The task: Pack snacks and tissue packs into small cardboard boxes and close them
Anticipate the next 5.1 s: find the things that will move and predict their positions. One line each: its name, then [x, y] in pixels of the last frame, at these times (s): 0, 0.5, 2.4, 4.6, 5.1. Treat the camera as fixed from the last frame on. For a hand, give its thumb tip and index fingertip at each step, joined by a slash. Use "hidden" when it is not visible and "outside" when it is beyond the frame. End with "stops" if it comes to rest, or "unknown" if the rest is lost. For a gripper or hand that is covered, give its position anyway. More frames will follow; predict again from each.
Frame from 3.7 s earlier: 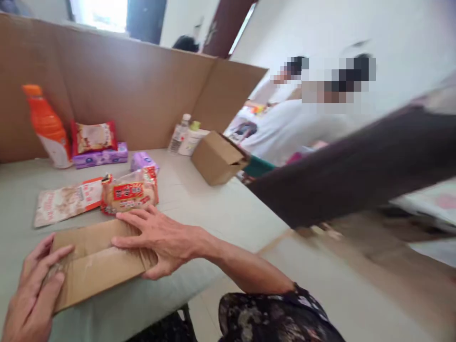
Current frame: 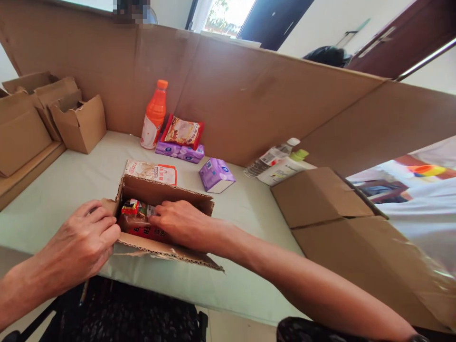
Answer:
small cardboard box: [162, 220] [159, 213] [265, 225] [302, 188] [302, 188]
small cardboard box: [80, 123] [80, 123] hidden hidden [155, 183]
red and clear rice cracker bag: [141, 217] [160, 216] hidden hidden hidden
flat white and orange snack pouch: [151, 172] [151, 172] hidden [151, 167] [215, 207]
left hand: [111, 234]/[115, 241] [108, 232]/[97, 192] [163, 215]/[174, 197] unknown
right hand: [162, 227]/[156, 227] [225, 221]/[212, 214] [288, 249]/[293, 214] [166, 179]/[159, 167] [227, 231]/[219, 217]

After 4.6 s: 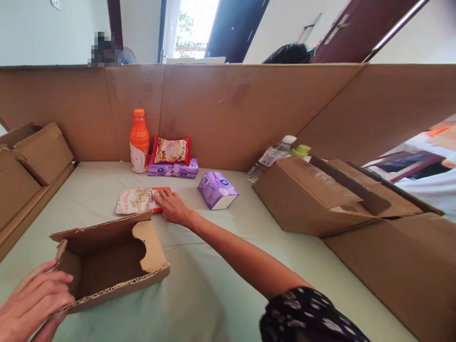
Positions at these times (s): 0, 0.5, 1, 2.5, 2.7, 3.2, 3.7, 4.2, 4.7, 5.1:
small cardboard box: hidden [142, 229] [155, 215] [155, 215] [155, 215] [155, 215] [155, 215] [154, 221] [156, 221] [161, 218]
flat white and orange snack pouch: [142, 200] [218, 237] [233, 246] [283, 320] [270, 316] [263, 318] [349, 206] [165, 203] [147, 222] [177, 223]
right hand: [162, 207]/[152, 195] [244, 264]/[231, 244] [238, 242]/[243, 239] outside/[321, 341] [319, 341]/[292, 329] [269, 328]/[253, 303] [332, 224]/[337, 209] [172, 203]/[178, 207] [157, 224]/[149, 223] [201, 193]/[195, 191]

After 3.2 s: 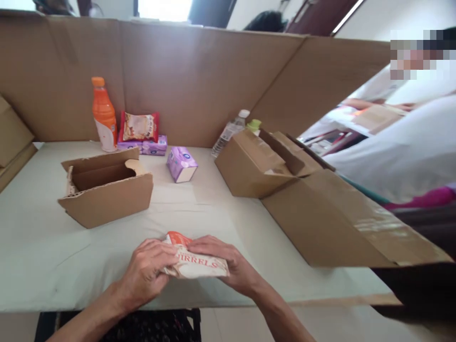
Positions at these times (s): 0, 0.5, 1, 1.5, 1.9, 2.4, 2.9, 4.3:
small cardboard box: [107, 190] [107, 190] [106, 193] [108, 192] [112, 189] [111, 192] [111, 192] [123, 199]
flat white and orange snack pouch: [194, 258] [232, 155] [111, 174] [106, 197] [130, 194] hidden hidden hidden
left hand: [168, 264]/[183, 264] [91, 216]/[91, 193] [71, 211]/[75, 218] [73, 211]/[78, 205] [78, 213]/[81, 208] [80, 201]/[71, 183] [80, 196]/[81, 193] [94, 193]/[104, 183]
right hand: [197, 264]/[187, 249] [219, 171]/[225, 159] [117, 173]/[125, 178] [115, 198]/[110, 198] [148, 163]/[147, 164] [145, 192]/[137, 176] [145, 192]/[143, 173] [141, 225]/[127, 189]

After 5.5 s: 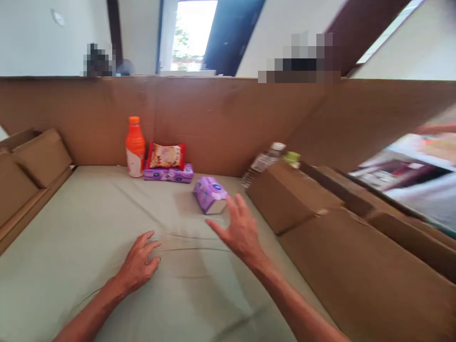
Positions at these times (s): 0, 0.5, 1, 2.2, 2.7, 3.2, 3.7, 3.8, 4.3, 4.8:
small cardboard box: [13, 185] [13, 185] [57, 216] [156, 253] [162, 255] [159, 250] [161, 246] [159, 246] [195, 223] [248, 187]
purple tissue pack: [211, 195] [200, 215] [200, 212] [165, 249] [152, 254] [160, 247] hidden hidden hidden hidden
left hand: [153, 256]/[161, 244] outside [18, 237]/[24, 231] [109, 272]/[120, 275] [108, 270]/[122, 264] [120, 257]/[111, 222] [118, 252]/[131, 232] [119, 248]/[131, 229] [159, 221]/[158, 199] [154, 245]/[156, 234]
right hand: [207, 219]/[221, 198] [206, 216]/[203, 204] [201, 217]/[207, 200] [177, 265]/[168, 242] [162, 260]/[162, 239] [202, 279]/[190, 243] [185, 291]/[173, 240] [187, 287]/[169, 241] [223, 249]/[211, 214] [258, 200]/[280, 182]

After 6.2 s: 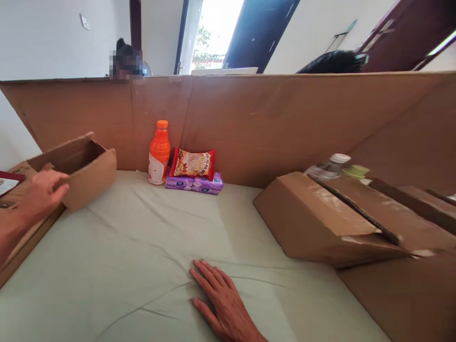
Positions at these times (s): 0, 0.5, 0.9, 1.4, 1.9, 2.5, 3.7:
small cardboard box: [78, 171] [178, 253] [177, 255] [175, 257] [175, 257] [170, 246] [211, 258]
red-edged snack packet: [193, 163] [193, 163] [197, 166] [190, 150] [150, 235] [444, 282] [444, 282]
left hand: [70, 179]/[69, 181] [124, 280]/[145, 281] unknown
right hand: [194, 299]/[186, 273] [218, 188]/[210, 179] [204, 163]/[201, 160] [217, 195]/[224, 188] [177, 243]/[176, 246] [218, 286]/[210, 244] [262, 322]/[246, 262]

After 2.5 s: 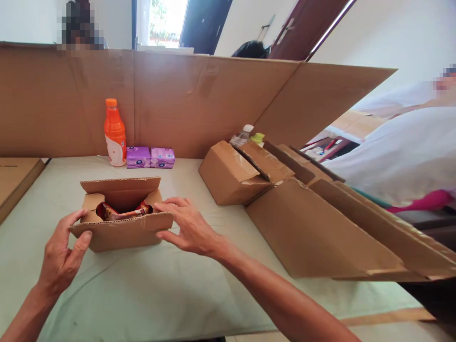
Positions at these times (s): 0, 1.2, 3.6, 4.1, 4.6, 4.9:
small cardboard box: [123, 217] [156, 218] [263, 218] [263, 218] [288, 221] [265, 228]
left hand: [86, 231]/[83, 210] [109, 227]/[112, 205] unknown
right hand: [158, 235]/[154, 207] [188, 250]/[179, 214] [200, 280]/[200, 261] [394, 288]/[424, 270] [381, 249]/[354, 222] [309, 220]/[287, 213]

